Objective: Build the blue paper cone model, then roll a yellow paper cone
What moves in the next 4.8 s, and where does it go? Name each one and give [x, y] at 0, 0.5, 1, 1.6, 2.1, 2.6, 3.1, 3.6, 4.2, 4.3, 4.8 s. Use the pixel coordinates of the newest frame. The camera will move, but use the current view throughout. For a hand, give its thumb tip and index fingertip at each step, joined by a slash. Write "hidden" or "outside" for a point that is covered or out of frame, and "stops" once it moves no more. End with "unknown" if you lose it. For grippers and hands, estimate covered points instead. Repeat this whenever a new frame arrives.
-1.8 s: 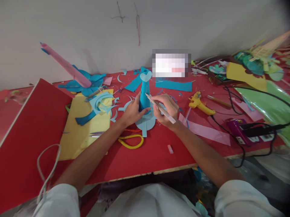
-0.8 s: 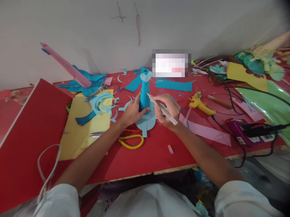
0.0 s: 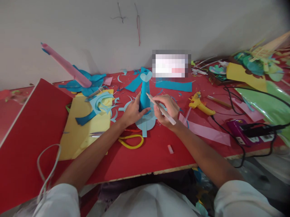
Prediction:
right hand: [155, 106]/[153, 100] [153, 106]/[151, 102] [156, 105]/[153, 100] [156, 105]/[154, 100] [156, 105]/[155, 102] [155, 106]/[154, 104] [155, 106]/[154, 105] [157, 105]/[156, 105] [151, 104]/[150, 103] [152, 104]/[151, 103] [152, 105]/[151, 105]

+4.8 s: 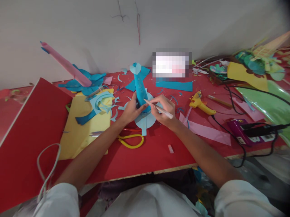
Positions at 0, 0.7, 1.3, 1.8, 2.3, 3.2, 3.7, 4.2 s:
white pen: [159, 108] [160, 108] [159, 108] [159, 109] [159, 109] [159, 110] [163, 99] [154, 103]
right hand: [152, 104]/[151, 105] [152, 103]/[153, 106] [152, 104]/[152, 106] [152, 105]/[152, 108] [153, 105]/[153, 108] [153, 106]/[154, 110] [157, 96]/[154, 91] [144, 103]/[147, 97]

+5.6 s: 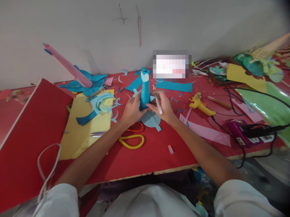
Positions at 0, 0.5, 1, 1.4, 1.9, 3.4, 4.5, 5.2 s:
white pen: [158, 101] [158, 101] [157, 103] [165, 110] [156, 113] [156, 113] [158, 109] [158, 108]
left hand: [151, 107]/[144, 91] [146, 105]/[141, 90] [151, 108]/[145, 91] [148, 104]/[142, 91] stops
right hand: [146, 106]/[151, 95] [147, 103]/[153, 95] [150, 101]/[150, 95] [154, 104]/[151, 100] [149, 110]/[144, 105] [149, 110]/[143, 104] [151, 106]/[146, 100] [151, 106]/[146, 100]

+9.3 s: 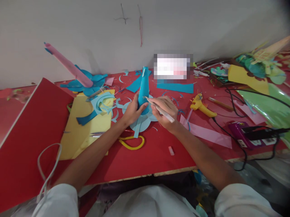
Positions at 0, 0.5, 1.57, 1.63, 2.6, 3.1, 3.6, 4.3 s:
white pen: [160, 109] [158, 110] [166, 99] [163, 100] [159, 100] [173, 108] [166, 110] [166, 110]
left hand: [148, 103]/[145, 94] [148, 103]/[145, 93] [149, 110]/[146, 94] [149, 109]/[146, 93] [154, 111]/[147, 89] unknown
right hand: [152, 107]/[148, 101] [151, 108]/[147, 101] [156, 102]/[155, 92] [153, 102]/[153, 94] [150, 102]/[151, 97] [165, 103]/[160, 94] [158, 108]/[156, 99] [158, 108]/[156, 99]

